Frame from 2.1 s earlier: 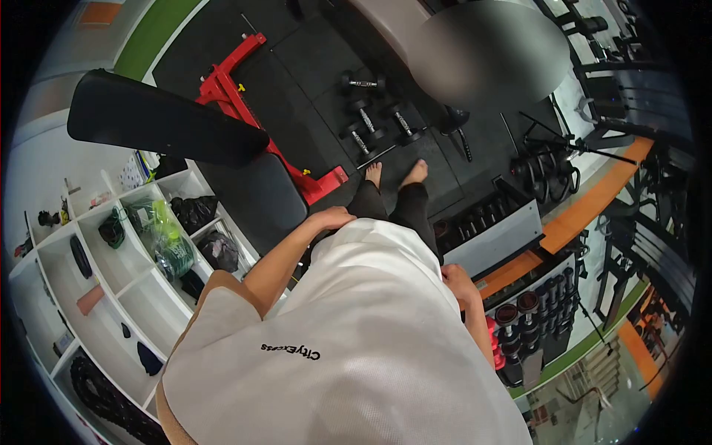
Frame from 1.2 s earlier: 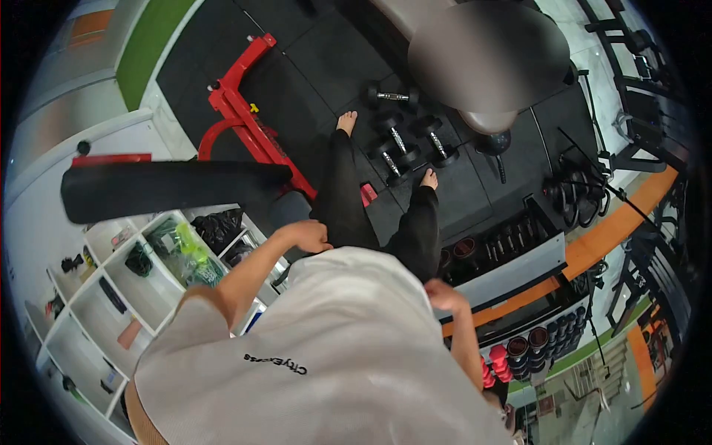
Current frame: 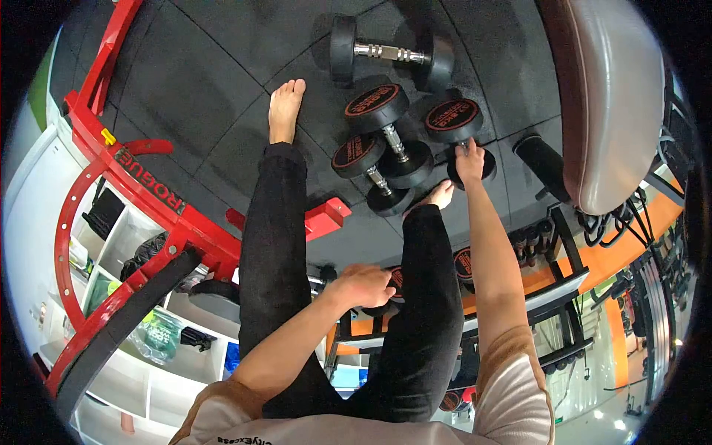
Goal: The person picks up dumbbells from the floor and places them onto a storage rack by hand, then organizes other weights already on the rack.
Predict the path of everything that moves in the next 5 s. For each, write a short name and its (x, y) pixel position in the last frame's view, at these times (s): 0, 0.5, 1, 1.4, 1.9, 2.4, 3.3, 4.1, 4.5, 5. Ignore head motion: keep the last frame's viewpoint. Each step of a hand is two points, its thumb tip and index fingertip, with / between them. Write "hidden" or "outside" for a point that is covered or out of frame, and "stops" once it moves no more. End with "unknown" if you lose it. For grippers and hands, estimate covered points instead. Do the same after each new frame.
black 7.5 kg dumbbell: (463, 142) (462, 146) (458, 145) (453, 152) (459, 151) (462, 150) (447, 167) (482, 396) (439, 418) (383, 415)
black 7.5 kg dumbbell: (375, 176) (375, 176) (375, 176) (374, 175) (374, 176) (370, 174) (355, 199) hidden hidden (540, 434)
left hand: (391, 291)/(378, 286) (388, 285)/(377, 281) (353, 184)/(357, 187) (358, 169)/(372, 168) (360, 166)/(369, 165) (351, 157)/(359, 157) (339, 170)/(345, 175) unknown
right hand: (460, 146)/(469, 137) (459, 128)/(455, 130) (451, 130)/(449, 137) (442, 140)/(450, 138) (445, 144)/(457, 134) (456, 145)/(459, 139) (444, 150)/(441, 166) (544, 385)/(532, 374) (462, 411)/(451, 410) (392, 404)/(393, 407)

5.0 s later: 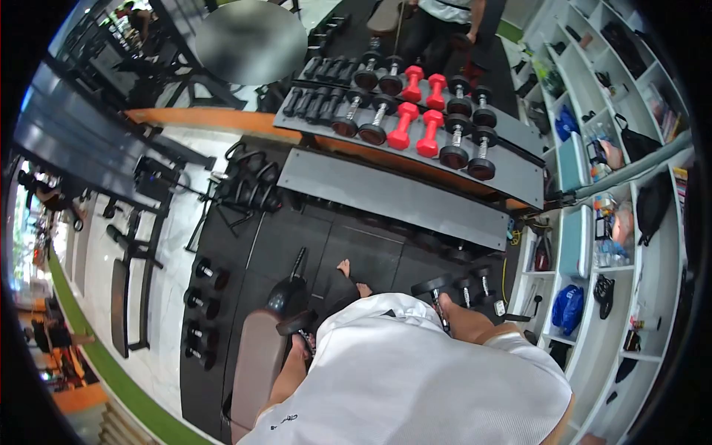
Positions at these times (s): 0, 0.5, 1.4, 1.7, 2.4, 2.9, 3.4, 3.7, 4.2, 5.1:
black 7.5 kg dumbbell: (439, 308) (441, 321) (518, 275) (510, 284) (504, 321) (537, 257) (541, 177) (540, 170) stops
black 7.5 kg dumbbell: (303, 339) (289, 290) (443, 208) (507, 187) (508, 166) stops
left hand: (294, 326)/(307, 334) (297, 283)/(306, 286) (444, 205)/(442, 213) (509, 175)/(512, 185) (506, 157)/(511, 162) stops
right hand: (439, 292)/(433, 300) (443, 318)/(436, 321) (520, 272)/(514, 278) (512, 285)/(507, 286) (498, 325)/(498, 325) (538, 254)/(533, 258) (540, 177)/(537, 180) (538, 171)/(536, 172) (533, 168)/(531, 169) (559, 179)/(556, 180)

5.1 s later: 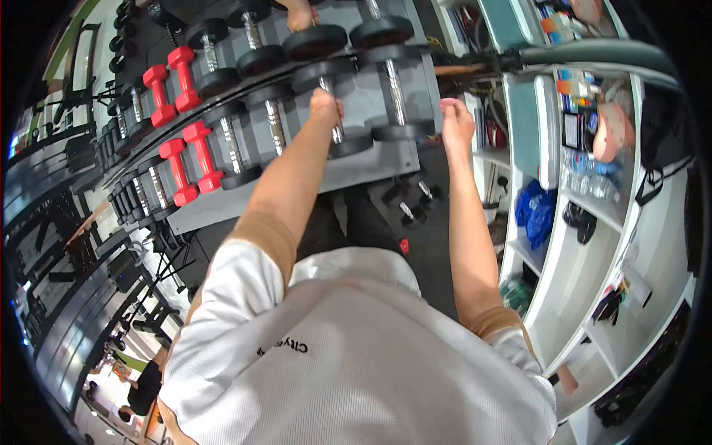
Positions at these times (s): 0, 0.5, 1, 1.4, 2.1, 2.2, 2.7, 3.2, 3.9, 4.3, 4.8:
left hand: (321, 93)/(337, 100) (315, 187)/(314, 182) (282, 324)/(285, 327) (300, 349)/(306, 348) (341, 370)/(348, 370) (344, 374)/(351, 375) (327, 382)/(334, 382) (317, 384)/(322, 382) (322, 385)/(327, 383) (319, 377)/(328, 376) (334, 360)/(335, 358)
right hand: (449, 105)/(444, 105) (416, 282)/(409, 285) (363, 296)/(368, 289) (337, 332)/(338, 325) (308, 337)/(308, 330) (310, 338)/(311, 330) (323, 360)/(325, 352) (322, 369)/(324, 362) (327, 369)/(328, 361) (343, 363)/(346, 357) (369, 344)/(368, 341)

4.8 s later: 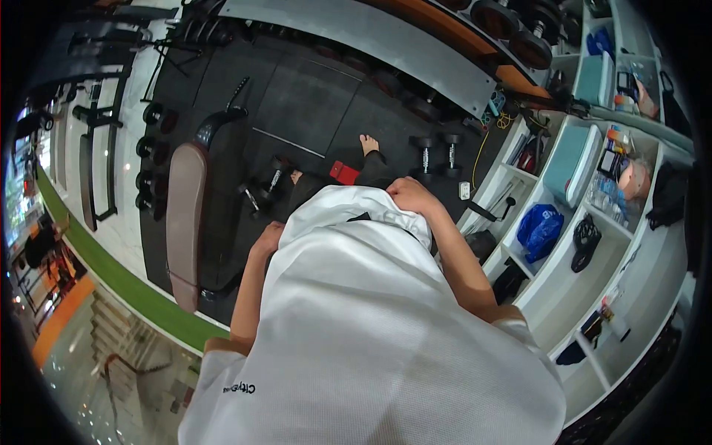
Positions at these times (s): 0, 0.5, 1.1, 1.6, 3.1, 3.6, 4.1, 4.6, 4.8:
left hand: (290, 228)/(288, 230) (289, 220)/(291, 225) (282, 223)/(289, 219) (276, 221)/(286, 219) (308, 176)/(301, 173) (327, 205)/(322, 213) (338, 185)/(314, 177) (353, 190)/(329, 178) (355, 193)/(332, 182)
right hand: (393, 199)/(388, 199) (383, 179)/(387, 179) (376, 104)/(383, 99) (403, 76)/(410, 69) (429, 202)/(433, 201) (429, 240)/(425, 238) (421, 171)/(417, 179) (429, 137)/(428, 147) (429, 139)/(430, 149)

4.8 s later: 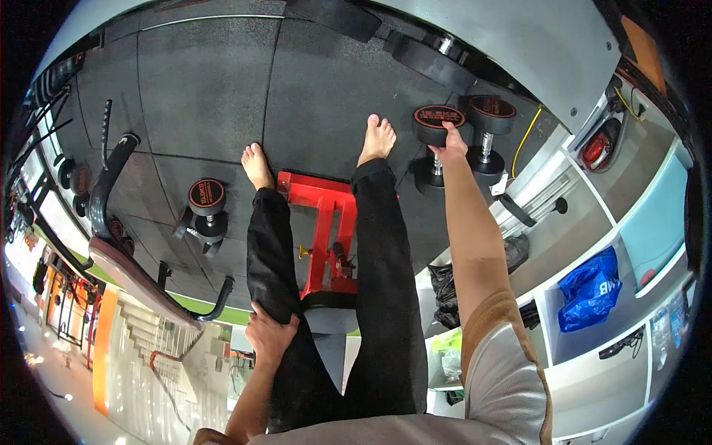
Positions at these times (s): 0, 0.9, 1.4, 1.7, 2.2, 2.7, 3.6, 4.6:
black 10 kg dumbbell: (197, 234) (197, 234) (197, 234) (197, 234) (197, 229) (200, 228) (216, 234) (147, 339)
black 10 kg dumbbell: (208, 210) (208, 210) (208, 210) (208, 210) (208, 210) (207, 210) (272, 156) (349, 444)
black dumbbell with orange lettering: (437, 148) (421, 149) (417, 144) stops
left hand: (293, 321)/(251, 306) (288, 320)/(251, 307) (265, 322)/(240, 317) (226, 311)/(221, 310) (196, 229)/(197, 231) (198, 225)/(200, 228) (214, 233)/(218, 235) (137, 335)/(146, 341)
right hand: (444, 122)/(445, 133) (427, 141)/(434, 147) (352, 193)/(354, 193) (314, 200)/(317, 199) (224, 203)/(231, 204) (203, 216)/(210, 210) (269, 170)/(266, 148) (350, 436)/(325, 441)

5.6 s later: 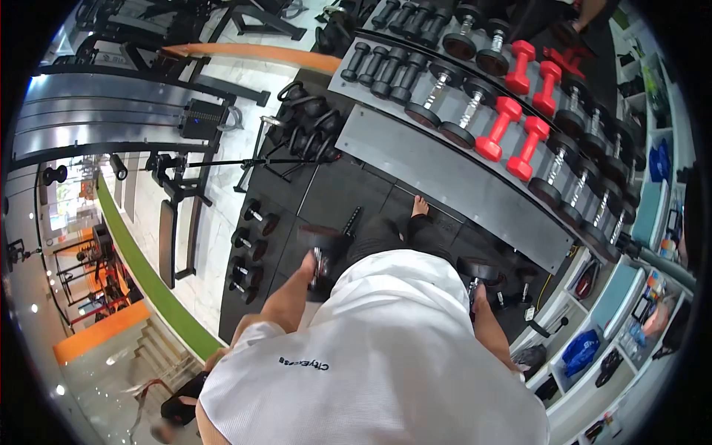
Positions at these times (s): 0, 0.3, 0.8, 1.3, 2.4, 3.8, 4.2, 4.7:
black 10 kg dumbbell: (319, 261) (326, 197) (349, 134) (351, 130) (358, 133) stops
black 10 kg dumbbell: (476, 287) (474, 264) (450, 266) (442, 248) (393, 149) stops
left hand: (312, 249)/(322, 258) (322, 187)/(329, 200) (354, 133)/(358, 144) (357, 127)/(361, 135) (356, 210)/(336, 202) (354, 210)/(334, 201) (354, 220)/(337, 219) (344, 291)/(352, 293)
right hand: (479, 278)/(469, 288) (478, 255)/(468, 264) (463, 263)/(455, 272) (455, 237)/(448, 246) (401, 143)/(397, 147) (403, 143)/(395, 145) (420, 165)/(419, 172) (466, 208)/(464, 213)

